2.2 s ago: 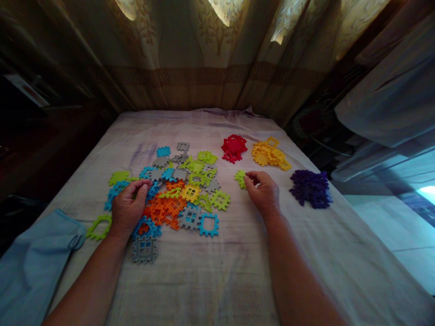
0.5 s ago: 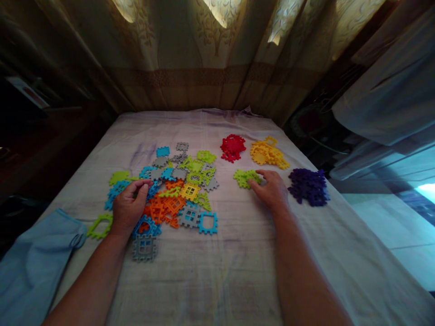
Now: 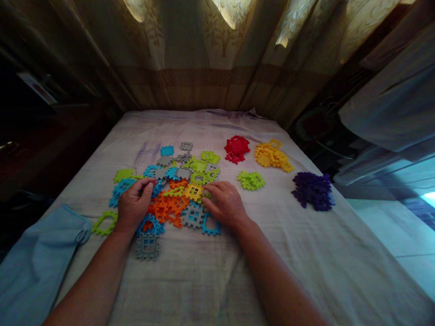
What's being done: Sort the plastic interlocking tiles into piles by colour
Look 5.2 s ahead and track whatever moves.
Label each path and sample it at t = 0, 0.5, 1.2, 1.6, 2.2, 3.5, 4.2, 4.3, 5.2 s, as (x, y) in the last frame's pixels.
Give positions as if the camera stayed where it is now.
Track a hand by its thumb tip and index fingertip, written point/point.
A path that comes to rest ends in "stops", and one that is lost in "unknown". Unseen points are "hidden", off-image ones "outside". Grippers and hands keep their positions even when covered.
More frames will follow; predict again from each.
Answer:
lime green tile: (207, 195) (206, 196) (204, 198) (206, 199) (242, 182) hidden (241, 183) (241, 183) hidden
lime green tile: hidden hidden (197, 181) (197, 181) (197, 181) (225, 183) (253, 181) (254, 182) hidden
left hand: (151, 184)/(154, 181) (155, 186)/(157, 182) (155, 186)/(158, 182) (155, 186)/(158, 183) (155, 186)/(158, 183) (155, 186)/(158, 183) (155, 186)/(158, 183) (155, 186)/(158, 183) (168, 195)/(170, 192)
right hand: (203, 199)/(201, 190) (183, 220)/(179, 205) (207, 206)/(207, 195) (208, 209)/(208, 196) (242, 188)/(246, 179) (234, 181)/(233, 181) (263, 183)/(261, 184) (262, 182)/(261, 183) (202, 201)/(196, 190)

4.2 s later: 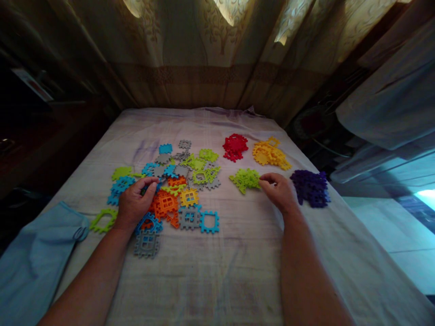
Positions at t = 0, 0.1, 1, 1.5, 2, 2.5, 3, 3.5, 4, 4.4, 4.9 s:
lime green lattice tile: (175, 189) (175, 189) (178, 191) (185, 197) (221, 173) (248, 178) hidden hidden hidden hidden hidden
lime green frame tile: hidden hidden hidden hidden (199, 177) (199, 177) (199, 177) (207, 175) (228, 166) (256, 173) hidden
left hand: (154, 184)/(157, 180) (154, 184)/(157, 181) (167, 192)/(169, 190) (175, 194)/(178, 192) (167, 190)/(171, 187) (157, 185)/(161, 184) stops
right hand: (261, 181)/(259, 181) (260, 180)/(259, 180) (200, 198)/(195, 187) (192, 200)/(189, 197) (228, 176)/(225, 177) (253, 174)/(252, 170) (215, 181)/(213, 174) (210, 181)/(213, 169) (235, 170)/(231, 162) (266, 177)/(260, 171) (244, 170)/(240, 166)

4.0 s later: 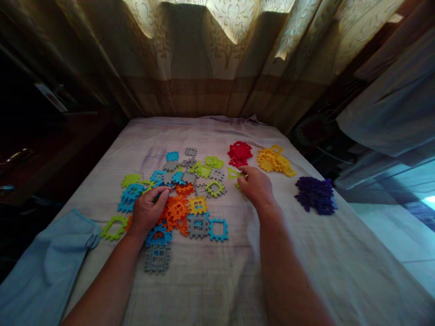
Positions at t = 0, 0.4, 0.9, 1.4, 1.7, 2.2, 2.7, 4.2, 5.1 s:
lime green frame tile: (235, 173) (261, 180) hidden hidden hidden hidden hidden hidden hidden
lime green frame tile: (215, 188) (215, 188) (215, 188) (214, 190) (224, 183) (263, 183) hidden hidden hidden
lime green arch frame tile: (114, 227) (114, 227) (114, 227) (114, 227) (114, 227) (114, 227) (114, 227) (121, 218) (237, 173)
left hand: (166, 191)/(170, 190) (168, 191)/(170, 191) (167, 191)/(170, 191) (167, 191)/(170, 191) (168, 192)/(171, 191) (167, 192)/(170, 191) (167, 192)/(170, 191) (119, 227)/(119, 210) (155, 207)/(155, 195)
right hand: (241, 177)/(237, 169) (272, 184)/(266, 178) (250, 177)/(246, 173) (215, 195)/(216, 191) (224, 189)/(223, 184) (260, 184)/(265, 181) (222, 179)/(221, 170) (211, 178)/(207, 177) (244, 172)/(238, 170)

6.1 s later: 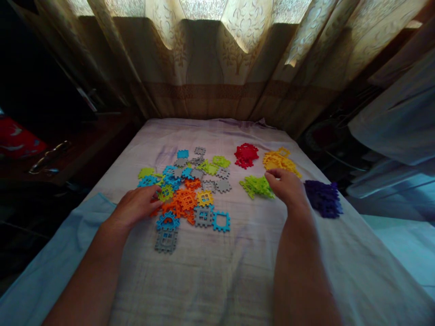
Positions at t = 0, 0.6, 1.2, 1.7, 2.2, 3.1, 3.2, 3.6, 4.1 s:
lime green window tile: (166, 193) (168, 193) (215, 184) (261, 184) hidden hidden hidden hidden hidden
lime green square frame tile: (157, 177) (157, 177) (157, 177) (157, 177) (157, 177) (161, 179) (163, 178) (200, 188) (242, 168)
left hand: (159, 201)/(160, 193) (168, 201)/(164, 198) (185, 190)/(186, 187) (161, 181)/(163, 178) (181, 200)/(180, 190) (162, 183)/(162, 184) (167, 182)/(168, 181) (195, 195)/(196, 193) (177, 184)/(179, 173)
right hand: (267, 174)/(265, 175) (240, 174)/(237, 172) (224, 186)/(221, 188) (267, 190)/(262, 187) (254, 178)/(251, 175) (243, 180)/(239, 176) (239, 179)/(236, 176) (205, 191)/(198, 183) (249, 172)/(244, 166)

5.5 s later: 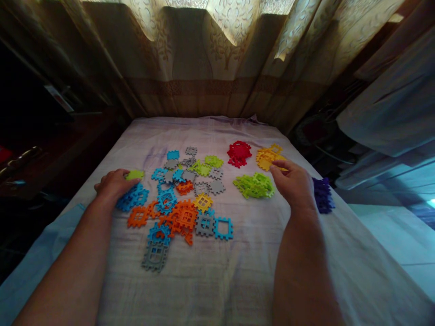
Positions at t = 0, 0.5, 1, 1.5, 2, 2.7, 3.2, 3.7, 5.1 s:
solid lime green tile: hidden (194, 188) (220, 188) (264, 179) hidden hidden hidden hidden hidden
lime green tile: hidden (203, 169) (203, 169) (203, 169) (203, 169) (203, 169) (202, 168) (224, 165) hidden
grey window tile: (216, 173) (216, 173) (216, 173) (216, 173) (216, 173) hidden hidden (231, 180) (236, 192)
right hand: (271, 167)/(270, 165) (226, 179)/(222, 171) (228, 185)/(224, 187) (273, 178)/(270, 177) (228, 172)/(225, 166) (199, 179)/(198, 173) (203, 175)/(205, 176) (230, 164)/(228, 165) (234, 184)/(236, 186)

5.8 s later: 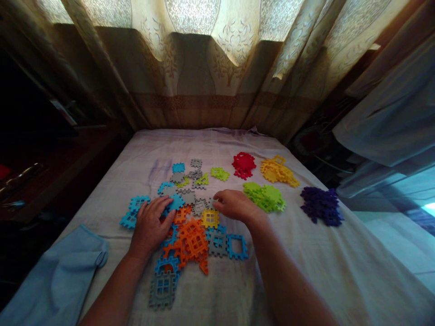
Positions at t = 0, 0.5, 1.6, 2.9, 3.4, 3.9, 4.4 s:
lime green lattice tile: (220, 173) (217, 172) (251, 187) hidden hidden hidden hidden
solid lime green tile: hidden hidden (222, 175) (258, 184) (257, 188) hidden hidden
right hand: (217, 203)/(215, 200) (217, 179)/(217, 170) (252, 182)/(250, 182) (264, 178)/(260, 177) (269, 180)/(266, 180) (234, 180)/(232, 179) (206, 184)/(203, 177)

